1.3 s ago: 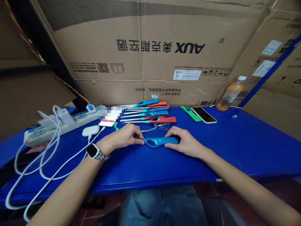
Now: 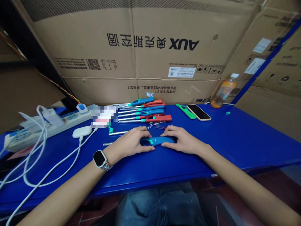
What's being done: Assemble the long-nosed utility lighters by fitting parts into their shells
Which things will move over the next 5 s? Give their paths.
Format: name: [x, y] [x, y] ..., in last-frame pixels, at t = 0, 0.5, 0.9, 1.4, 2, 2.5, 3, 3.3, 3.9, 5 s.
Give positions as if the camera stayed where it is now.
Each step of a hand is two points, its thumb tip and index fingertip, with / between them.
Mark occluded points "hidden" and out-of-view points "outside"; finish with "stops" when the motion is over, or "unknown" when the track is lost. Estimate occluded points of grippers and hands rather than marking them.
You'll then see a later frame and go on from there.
blue lighter body with metal nozzle: [153, 143] [153, 143] [153, 143] [154, 141] [150, 137] [146, 135] [146, 132] [153, 126] [141, 122] [144, 131]
blue lighter shell half: [159, 140] [159, 140] [159, 140] [159, 139] [155, 135] [150, 134] [150, 132] [156, 130] [138, 124] [141, 133]
left hand: [155, 148]/[153, 139] [155, 148]/[152, 140] [157, 147]/[153, 140] [156, 144]/[152, 143] [150, 140]/[151, 137] [148, 137]/[149, 134] [145, 135]/[146, 129] [137, 113]/[134, 115] [149, 121]/[148, 122] [150, 132]/[152, 131]
right hand: [163, 145]/[159, 138] [163, 144]/[159, 139] [163, 145]/[160, 138] [162, 144]/[164, 139] [162, 141]/[160, 138] [151, 138]/[155, 138] [152, 136]/[154, 135] [155, 127]/[157, 134] [143, 132]/[148, 139] [154, 122]/[155, 126]

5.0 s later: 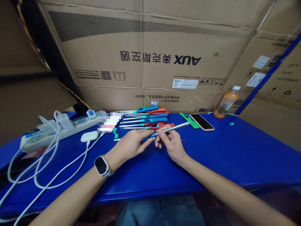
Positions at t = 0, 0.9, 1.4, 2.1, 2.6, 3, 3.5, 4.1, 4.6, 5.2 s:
blue lighter shell half: [145, 139] [145, 140] [145, 139] [144, 139] [143, 136] [144, 137] [144, 137] [145, 138] [145, 138] [153, 140]
left hand: [154, 139]/[156, 139] [153, 139]/[152, 141] [155, 138]/[156, 139] [155, 137]/[156, 139] [154, 137]/[155, 141] [154, 139]/[156, 137] [153, 141]/[156, 129] [152, 141]/[155, 127] [155, 138]/[158, 132] [148, 116]/[150, 121]
right hand: [158, 130]/[159, 133] [159, 132]/[159, 134] [159, 130]/[160, 133] [156, 129]/[157, 133] [161, 125]/[162, 129] [159, 126]/[160, 130] [160, 129]/[159, 131] [160, 131]/[158, 132] [160, 129]/[159, 132] [145, 144]/[149, 127]

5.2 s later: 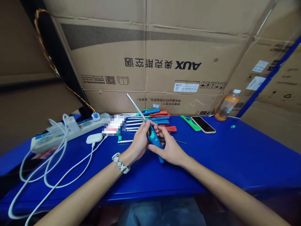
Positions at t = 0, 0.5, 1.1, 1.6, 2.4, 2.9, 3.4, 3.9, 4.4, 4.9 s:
blue lighter body with metal nozzle: [153, 136] [152, 149] [150, 150] [149, 151] [148, 152] [148, 152] [148, 152] [149, 153] stops
blue lighter shell half: [156, 142] [158, 148] [154, 149] [154, 145] [164, 138] stops
left hand: [151, 119]/[153, 124] [144, 153]/[141, 151] [144, 150]/[143, 151] [144, 151]/[143, 151] [139, 148]/[141, 150] [142, 148]/[142, 149] [141, 149]/[143, 149] [140, 151]/[143, 151] [141, 153]/[144, 154] [141, 153]/[143, 156]
right hand: [148, 146]/[151, 129] [157, 155]/[153, 147] [149, 158]/[151, 150] [150, 150]/[150, 143] [145, 149]/[145, 149] [143, 149]/[144, 150] [145, 151]/[144, 152] [146, 151]/[144, 152] [146, 151]/[146, 154] [146, 152]/[146, 155]

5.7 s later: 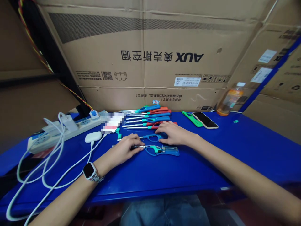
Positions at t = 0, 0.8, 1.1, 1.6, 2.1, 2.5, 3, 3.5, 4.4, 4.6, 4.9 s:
blue lighter shell half: [158, 137] [160, 145] [163, 139] [161, 141] [161, 140] [156, 147] [157, 149] [158, 148] stops
left hand: [144, 147]/[146, 147] [144, 149]/[144, 147] [151, 149]/[155, 145] [152, 148]/[155, 148] [153, 157]/[154, 147] [143, 153]/[143, 142] [142, 147]/[147, 146] [144, 148]/[146, 142] [144, 148]/[145, 148] [145, 148]/[143, 150] [143, 146]/[143, 145]
right hand: [159, 141]/[155, 135] [163, 149]/[158, 143] [166, 142]/[161, 136] [162, 145]/[159, 138] [165, 144]/[161, 137] [161, 152]/[156, 146] [160, 153]/[157, 149] [161, 153]/[158, 148] [162, 153]/[159, 150] [161, 153]/[159, 149] [160, 153]/[156, 144]

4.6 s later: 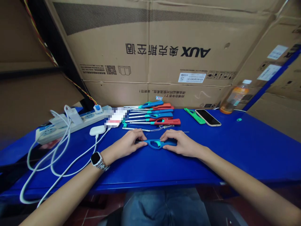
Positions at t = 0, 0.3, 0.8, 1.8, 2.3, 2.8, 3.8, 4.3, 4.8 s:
right hand: [163, 147]/[162, 144] [162, 147]/[159, 139] [162, 146]/[164, 144] [158, 153]/[157, 142] [156, 151]/[156, 143] [153, 150]/[155, 145] [154, 148]/[155, 143] [154, 153]/[153, 142] [154, 149]/[154, 140]

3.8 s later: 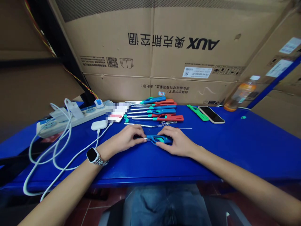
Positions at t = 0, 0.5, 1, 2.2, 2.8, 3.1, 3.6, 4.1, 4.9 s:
left hand: [148, 140]/[147, 142] [148, 140]/[147, 142] [147, 136]/[147, 139] [148, 139]/[145, 142] [150, 141]/[148, 139] [151, 139]/[148, 141] [150, 138]/[146, 138] [148, 137]/[150, 135] [150, 140]/[157, 138]
right hand: [158, 144]/[158, 139] [157, 149]/[156, 137] [157, 145]/[157, 136] [157, 146]/[154, 137] [157, 146]/[153, 137] [156, 147]/[153, 137] [159, 143]/[164, 140] [164, 143]/[168, 142] [161, 144]/[160, 137]

